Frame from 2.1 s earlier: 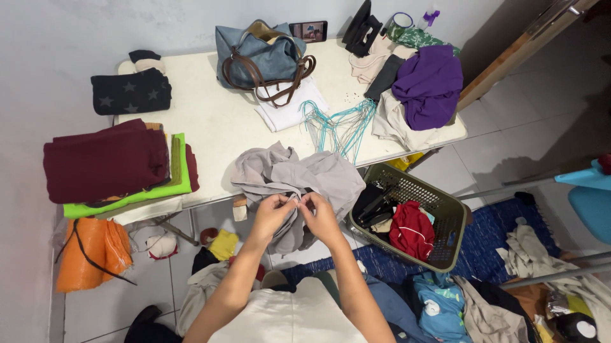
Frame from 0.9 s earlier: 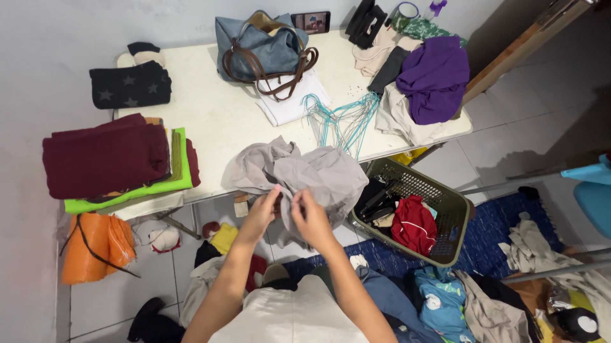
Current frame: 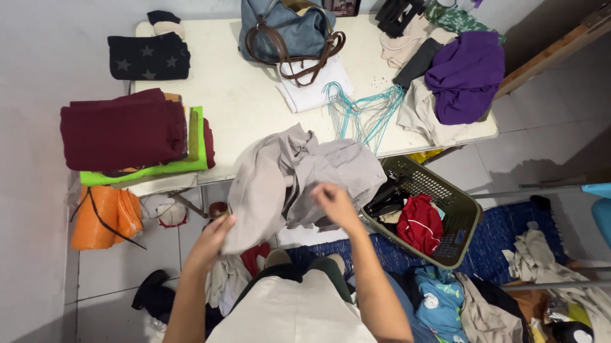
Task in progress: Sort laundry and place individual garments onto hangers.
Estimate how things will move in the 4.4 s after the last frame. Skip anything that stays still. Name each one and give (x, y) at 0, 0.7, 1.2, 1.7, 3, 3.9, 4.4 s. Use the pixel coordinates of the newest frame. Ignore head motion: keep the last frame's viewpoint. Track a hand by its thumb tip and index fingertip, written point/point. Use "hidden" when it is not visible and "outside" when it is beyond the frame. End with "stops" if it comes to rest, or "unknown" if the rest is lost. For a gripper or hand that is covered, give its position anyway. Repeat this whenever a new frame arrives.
light gray garment: (298, 181) (300, 181) (316, 169) (305, 202) (361, 285) (602, 312) (477, 334)
left hand: (231, 217)/(238, 218) (253, 233)/(252, 225) (288, 171)/(268, 146) (288, 167)/(280, 174) (301, 240)/(298, 238) (457, 223)/(471, 224) (468, 195)/(467, 206)
right hand: (316, 194)/(313, 196) (312, 156)/(319, 145) (358, 178)/(354, 158) (344, 207)/(339, 200) (423, 338)/(421, 332) outside outside

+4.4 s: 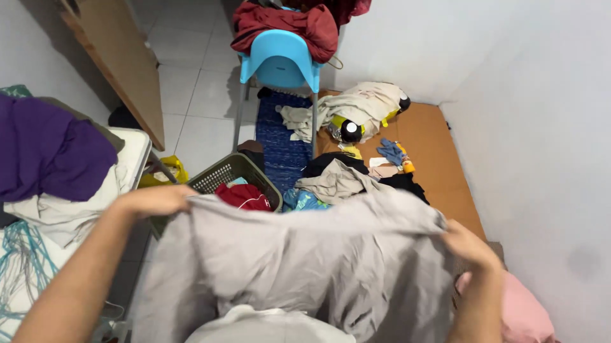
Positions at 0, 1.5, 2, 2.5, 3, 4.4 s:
light gray garment: (310, 262) (308, 252) (288, 230) (278, 292) outside outside
bunch of teal wire hangers: (24, 262) (24, 262) (24, 262) (24, 262) (24, 262) outside
left hand: (186, 213)/(202, 215) (210, 183)/(222, 176) (201, 266)/(196, 261) outside outside outside
right hand: (436, 233)/(426, 232) (412, 235)/(403, 232) (383, 199)/(373, 196) unknown

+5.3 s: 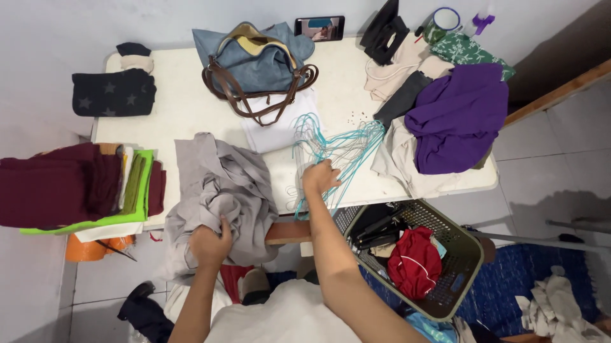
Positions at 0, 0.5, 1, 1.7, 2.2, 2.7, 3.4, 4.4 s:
bunch of teal wire hangers: (332, 155) (340, 149) (371, 132) (391, 133) (344, 119) (347, 105) (346, 107) (345, 114)
right hand: (313, 167)/(324, 165) (329, 158)/(335, 159) (359, 141)/(356, 149) (383, 143)/(380, 147) (339, 134)/(344, 129) (338, 125)/(340, 122) (330, 133)/(342, 118) (369, 146)/(371, 145)

